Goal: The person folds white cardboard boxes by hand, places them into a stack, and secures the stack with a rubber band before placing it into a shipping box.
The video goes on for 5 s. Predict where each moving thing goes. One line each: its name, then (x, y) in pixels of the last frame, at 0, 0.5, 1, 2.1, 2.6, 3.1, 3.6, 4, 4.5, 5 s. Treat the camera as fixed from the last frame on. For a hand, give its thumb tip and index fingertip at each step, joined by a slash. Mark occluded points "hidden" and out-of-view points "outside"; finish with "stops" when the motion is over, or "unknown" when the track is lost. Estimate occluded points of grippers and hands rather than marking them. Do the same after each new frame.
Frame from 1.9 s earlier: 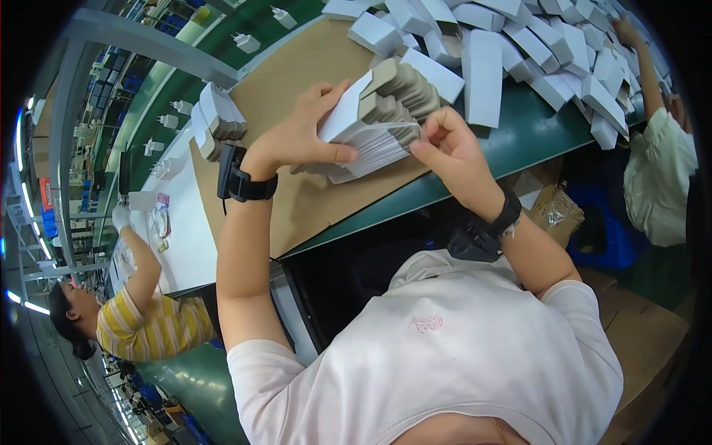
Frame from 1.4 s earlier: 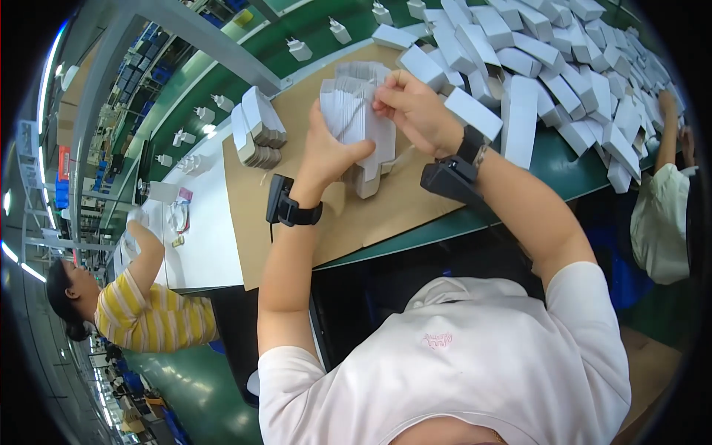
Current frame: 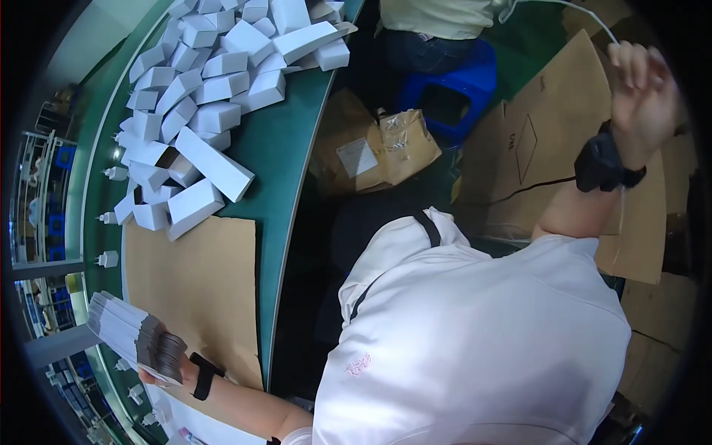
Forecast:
stack of flat white box blanks: (136, 336) (136, 363) (142, 357) (162, 388) (153, 397) (159, 363) (178, 348) (158, 307) (169, 304) (181, 302)
white binding strip: (590, 16) (656, 98) (681, 215) hidden hidden hidden hidden hidden hidden hidden
left hand: (140, 375)/(130, 333) (148, 395)/(120, 354) (123, 360)/(100, 343) (136, 390)/(130, 383) (119, 395)/(110, 392) (154, 345)/(119, 295) (180, 331)/(169, 294) (136, 312)/(133, 325) (170, 293)/(181, 311) (164, 292)/(171, 312)

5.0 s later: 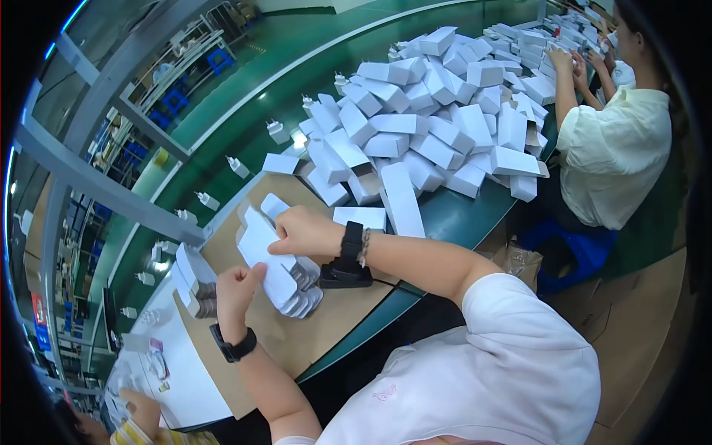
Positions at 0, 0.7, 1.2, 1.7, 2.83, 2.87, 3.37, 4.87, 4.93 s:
white cardboard box: (267, 247) (211, 219) (226, 219) (224, 220) (230, 274) (232, 273) (238, 270) (453, 80) (442, 79)
left hand: (260, 264)/(252, 281) (225, 241)/(221, 263) (236, 240)/(219, 248) (269, 235)/(226, 214) (240, 273)/(207, 217) (241, 273)/(206, 216) (242, 272)/(207, 217) (256, 260)/(241, 275) (252, 260)/(238, 274)
right hand: (273, 248)/(291, 237) (229, 225)/(208, 188) (227, 247)/(215, 194) (236, 241)/(230, 201) (221, 235)/(214, 215) (226, 232)/(216, 213) (245, 222)/(222, 212) (443, 69)/(450, 54) (435, 67)/(439, 52)

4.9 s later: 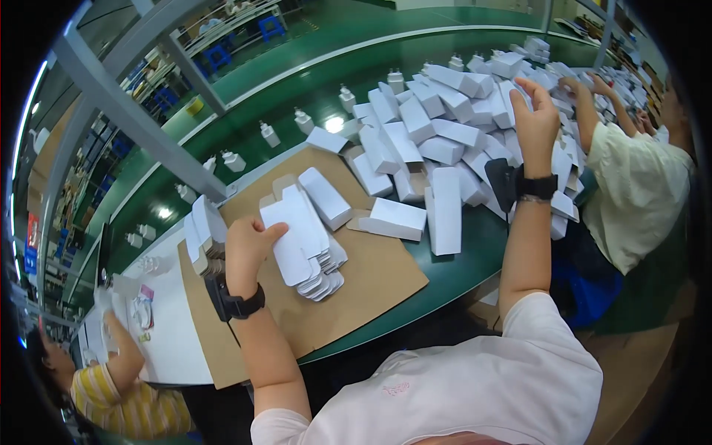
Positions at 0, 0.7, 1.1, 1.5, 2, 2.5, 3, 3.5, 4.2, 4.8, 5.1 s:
white cardboard box: (288, 234) (276, 192) (288, 179) (296, 208) (284, 219) (278, 224) (460, 69) hidden hidden hidden hidden
white cardboard box: hidden hidden hidden hidden hidden hidden (293, 236) (282, 196) (315, 167) (325, 195) (318, 206)
left hand: (282, 228)/(263, 240) (286, 196)/(268, 216) (318, 201)/(271, 164) (293, 196)/(266, 153) (291, 217)/(251, 155) (286, 220)/(248, 160) (294, 228)/(268, 219) (283, 213)/(268, 204) (334, 203)/(277, 165) (317, 200)/(274, 168) (316, 223)/(273, 171)
right hand: (513, 91)/(519, 78) (282, 196)/(275, 155) (301, 187)/(319, 161) (290, 165)/(291, 155) (299, 171)/(280, 156) (301, 187)/(280, 177) (431, 66)/(433, 48) (303, 180)/(291, 151) (343, 154)/(356, 147) (347, 136)/(346, 124) (351, 136)/(335, 122)

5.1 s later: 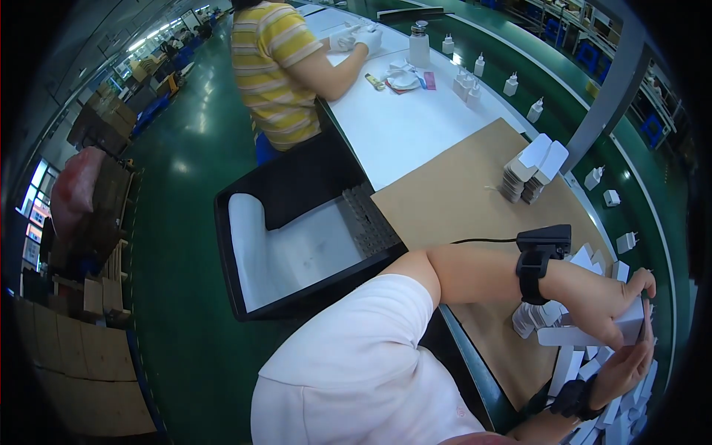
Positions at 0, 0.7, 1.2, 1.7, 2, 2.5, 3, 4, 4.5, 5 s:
white cardboard box: (606, 327) (605, 309) hidden hidden hidden hidden hidden hidden hidden hidden
white cardboard box: hidden hidden hidden (564, 264) (637, 316) (640, 339) (619, 345) (617, 322) hidden hidden
white cardboard box: hidden hidden hidden hidden hidden hidden hidden hidden (577, 290) (621, 297)
left hand: (609, 347)/(640, 294) (613, 336)/(643, 273) (590, 273)/(585, 241) (576, 268)/(564, 248) (629, 319)/(625, 297) (609, 365)/(647, 319) (623, 357)/(650, 316) (625, 347)/(646, 293) (574, 291)/(569, 260) (615, 301)/(614, 287)
right hand: (645, 349)/(651, 325) (636, 329)/(642, 302) unknown

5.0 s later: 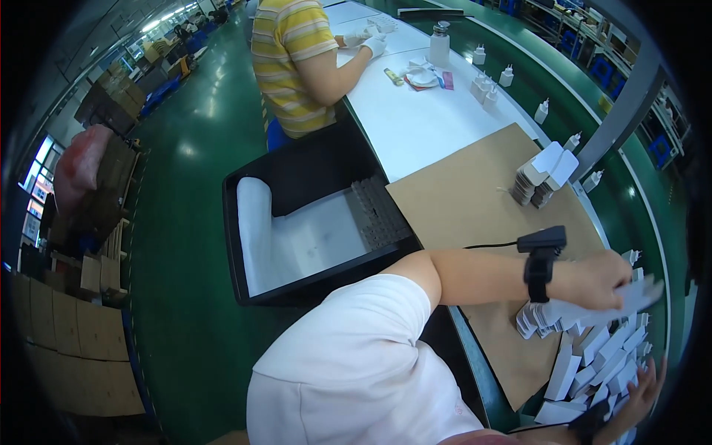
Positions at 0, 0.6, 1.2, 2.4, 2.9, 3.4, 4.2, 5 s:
white cardboard box: (621, 300) (638, 340) (618, 349) (610, 329) hidden hidden hidden hidden
white cardboard box: hidden hidden hidden hidden (581, 295) (586, 303) (632, 322) (638, 333)
left hand: (615, 305)/(614, 291) (618, 346)/(637, 317) (625, 361)/(651, 325) (617, 342)/(645, 302) (585, 286)/(582, 259) (595, 285)/(595, 270) (622, 332)/(619, 319) (604, 362)/(647, 301)
right hand: (653, 372)/(662, 360) (641, 350)/(654, 340) (641, 353)/(662, 351) (645, 351)/(649, 329) unknown

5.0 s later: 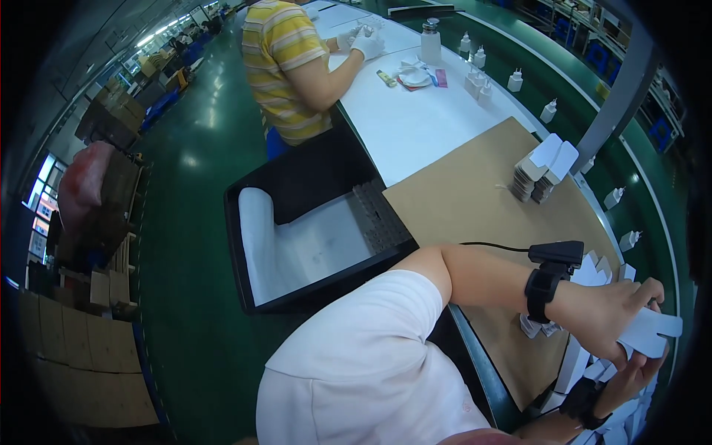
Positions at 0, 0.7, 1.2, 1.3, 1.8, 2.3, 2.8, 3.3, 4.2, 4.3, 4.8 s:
white cardboard box: (645, 332) (599, 346) (603, 317) (599, 314) (645, 326) (635, 412) stops
white cardboard box: hidden hidden hidden hidden hidden (563, 274) (639, 321) (645, 326) (624, 343) (623, 339) (618, 335)
left hand: (610, 364)/(654, 299) (624, 360)/(647, 313) (620, 358)/(658, 290) (619, 356)/(657, 286) (619, 301)/(630, 243) (575, 264)/(567, 243) (636, 316)/(628, 304) (619, 350)/(653, 306) (636, 338)/(658, 287) (635, 340)/(658, 286) (623, 351)/(660, 292)
right hand: (645, 348)/(660, 330) (647, 355)/(642, 332) (644, 346)/(656, 323) (642, 343)/(654, 321) unknown

